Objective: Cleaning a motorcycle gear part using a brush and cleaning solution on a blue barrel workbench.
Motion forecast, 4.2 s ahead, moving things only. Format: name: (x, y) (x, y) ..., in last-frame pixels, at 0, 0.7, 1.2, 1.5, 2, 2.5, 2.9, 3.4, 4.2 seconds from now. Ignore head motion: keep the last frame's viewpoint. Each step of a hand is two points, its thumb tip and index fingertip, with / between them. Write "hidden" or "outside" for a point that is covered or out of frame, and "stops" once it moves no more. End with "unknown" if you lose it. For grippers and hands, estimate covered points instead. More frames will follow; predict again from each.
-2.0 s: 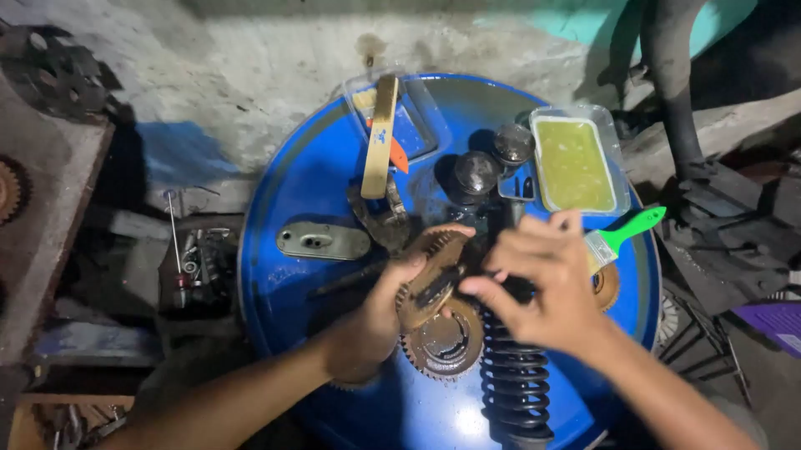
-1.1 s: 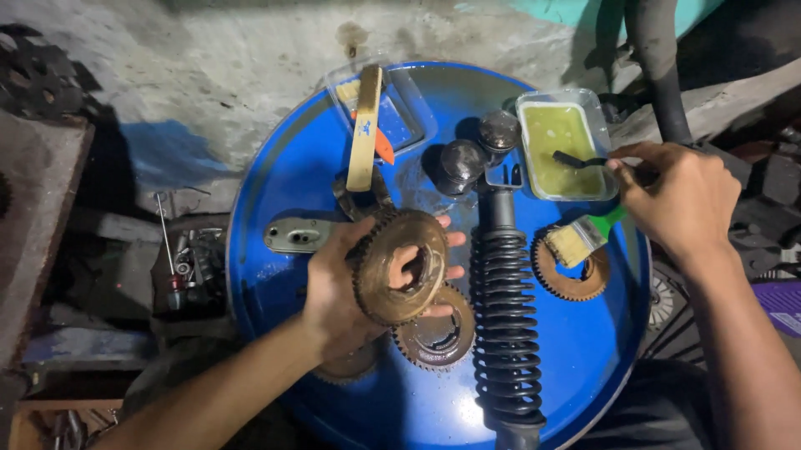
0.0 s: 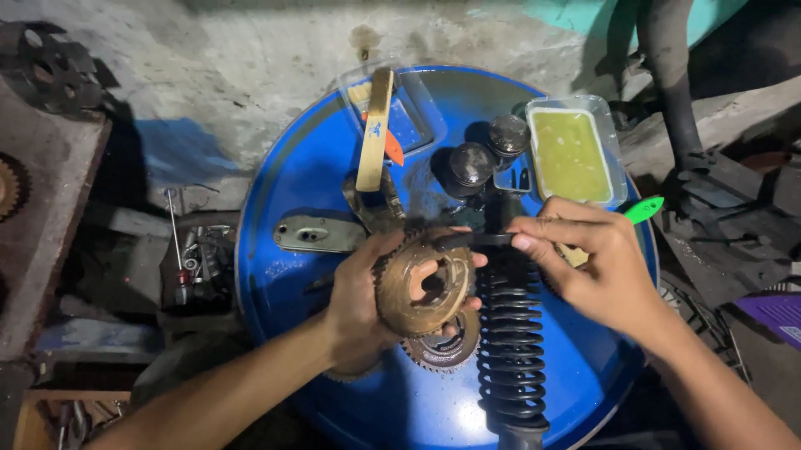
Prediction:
rusty metal gear: (424, 283) (431, 289) (436, 300) (431, 300) (430, 305) (424, 294) (429, 305) stops
small black scrub brush: (498, 240) (496, 257) (488, 257) (485, 259) (469, 290) (463, 301) (465, 289) (459, 314) (468, 288)
left hand: (401, 228)/(467, 233) (418, 256)/(472, 244) (415, 257)/(479, 253) (417, 253)/(478, 273) (431, 266)/(465, 304) (426, 249)/(465, 273) (425, 255)/(477, 278) (431, 259)/(474, 290) (425, 253)/(470, 286)
right hand: (513, 241)/(506, 227) (478, 274)/(486, 264) (483, 265)/(516, 263) (474, 265)/(524, 270) (444, 308)/(500, 304) (433, 320)/(468, 313) (448, 301)/(495, 291) (434, 332)/(455, 321) (457, 299)/(502, 299)

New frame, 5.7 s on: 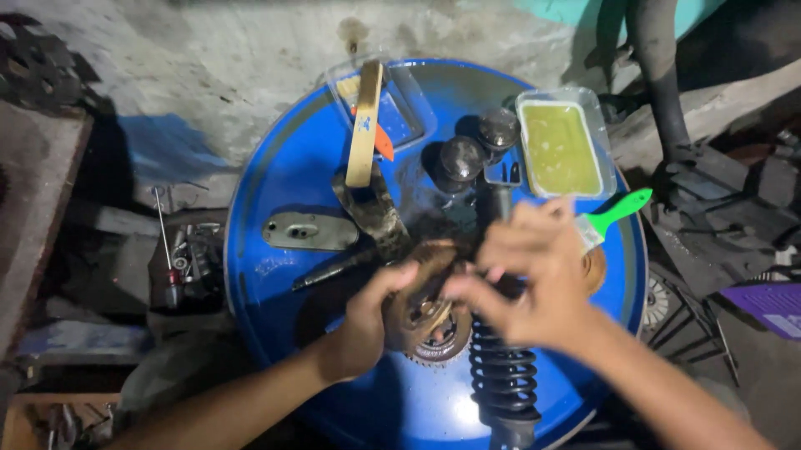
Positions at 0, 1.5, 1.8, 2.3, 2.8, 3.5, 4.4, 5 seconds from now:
rusty metal gear: (421, 295) (421, 301) (426, 307) (424, 302) (414, 295) (419, 302) (435, 340) (407, 287)
small black scrub brush: (473, 274) (581, 196) (490, 246) (466, 295) (471, 248) (454, 290) (492, 242) (588, 170)
left hand: (411, 262)/(468, 274) (387, 248)/(458, 246) (399, 255)/(474, 266) (404, 264)/(464, 268) (389, 257)/(444, 240) (402, 256)/(459, 263) (421, 269)/(487, 286) (368, 260)/(455, 216)
right hand: (443, 290)/(484, 289) (558, 194)/(556, 203) (488, 245)/(513, 248) (431, 315)/(482, 310) (462, 256)/(476, 265) (422, 312)/(482, 316) (474, 231)/(524, 268) (592, 174)/(598, 167)

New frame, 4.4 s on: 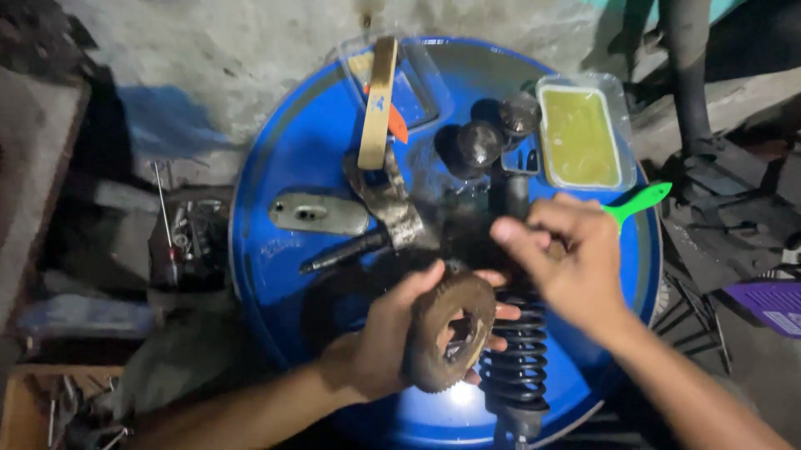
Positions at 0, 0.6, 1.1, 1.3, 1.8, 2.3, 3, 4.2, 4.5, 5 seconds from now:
rusty metal gear: (449, 333) (427, 279) (425, 269) (427, 271) (411, 254) (399, 251) (404, 253) (418, 266) (428, 266) (431, 274)
small black scrub brush: (516, 235) (609, 161) (511, 268) (489, 300) (476, 279) (477, 267) (456, 280) (471, 260) (480, 248) (487, 247)
left hand: (438, 260)/(504, 279) (390, 251)/(478, 207) (399, 249)/(461, 201) (398, 258)/(465, 205) (379, 244)/(439, 194) (367, 237)/(420, 187) (371, 241)/(430, 191) (408, 259)/(456, 206) (431, 297)/(459, 232) (441, 320)/(462, 232)
right hand: (497, 223)/(548, 263) (614, 166)/(620, 159) (500, 277)/(533, 273) (456, 319)/(496, 310) (461, 285)/(487, 292) (465, 278)/(468, 278) (443, 294)/(454, 305) (452, 267)/(443, 255) (472, 259)/(469, 274) (484, 246)/(506, 263)

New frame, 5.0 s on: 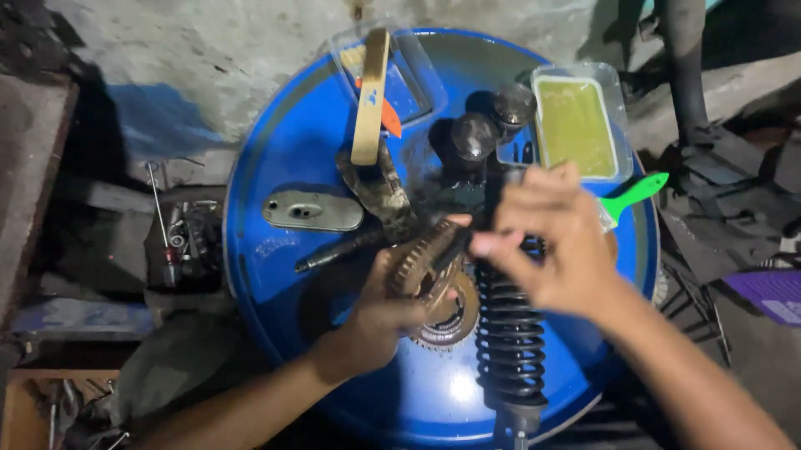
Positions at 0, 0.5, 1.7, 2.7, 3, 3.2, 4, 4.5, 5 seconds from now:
rusty metal gear: (427, 269) (431, 275) (436, 293) (444, 274) (435, 262) (441, 267) (452, 239) (441, 242) (445, 246)
small black scrub brush: (482, 240) (494, 232) (508, 229) (517, 222) (493, 232) (510, 233) (508, 226) (496, 242) (499, 249)
left hand: (438, 315)/(458, 226) (435, 325)/(469, 258) (424, 322)/(471, 247) (430, 230)/(471, 234) (430, 224)/(444, 221) (443, 235)/(452, 227) (458, 221)/(468, 216) (445, 240)/(451, 237) (449, 236)/(458, 233)
right hand: (479, 239)/(502, 256) (475, 233)/(539, 247) (484, 232)/(542, 250) (496, 220)/(494, 212) (511, 246)/(483, 228) (491, 252)/(489, 220) (493, 230)/(492, 217) (483, 247)/(476, 239) (485, 245)/(480, 238)

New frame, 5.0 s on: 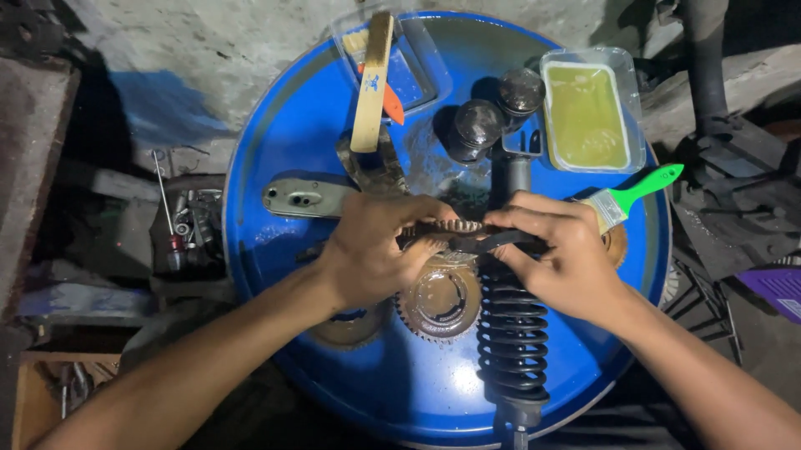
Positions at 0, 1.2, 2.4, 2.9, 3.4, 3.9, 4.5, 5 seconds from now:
rusty metal gear: (444, 236) (445, 246) (458, 241) (454, 240) (434, 208) (415, 199) (441, 226) (429, 244)
small black scrub brush: (501, 240) (503, 259) (524, 244) (513, 250) (612, 137) (626, 160) (655, 164) (650, 182)
left hand: (449, 226)/(457, 223) (441, 239)/(456, 237) (450, 198)/(451, 221) (451, 198)/(452, 222) (391, 164)/(430, 168) (384, 171)/(405, 145) (408, 195)/(467, 188) (424, 244)/(436, 179)
right hand: (486, 236)/(481, 228) (486, 245)/(480, 237) (487, 209)/(506, 229) (485, 209)/(496, 218) (624, 138)/(609, 108) (655, 157)/(625, 125) (658, 166)/(637, 139) (646, 181)/(627, 157)

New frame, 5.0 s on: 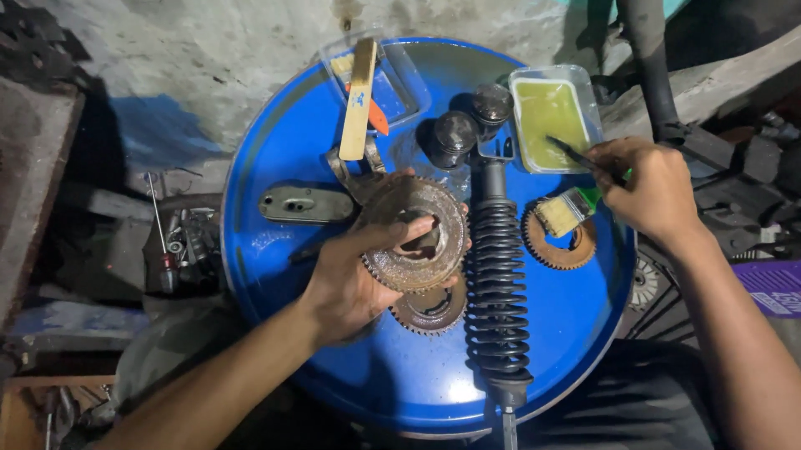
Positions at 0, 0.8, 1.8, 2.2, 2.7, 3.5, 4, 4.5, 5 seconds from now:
green-handled paintbrush: (578, 204) (574, 225) (480, 216) (473, 227) (454, 251) (446, 219) (476, 181) (467, 197) (488, 221)
left hand: (408, 229)/(417, 178) (392, 225)/(412, 178) (388, 177)/(439, 160) (396, 173)/(445, 161) (394, 178)/(442, 170) (402, 173)/(451, 172) (399, 171)/(447, 191) (397, 176)/(449, 194) (403, 180)/(454, 182)
right hand: (606, 179)/(588, 159) (608, 217)/(574, 191) (504, 240)/(467, 199) (461, 252)/(453, 209) (442, 273)/(433, 233) (442, 236)/(460, 192) (461, 198)/(488, 154) (452, 208)/(469, 172) (481, 239)/(478, 206)

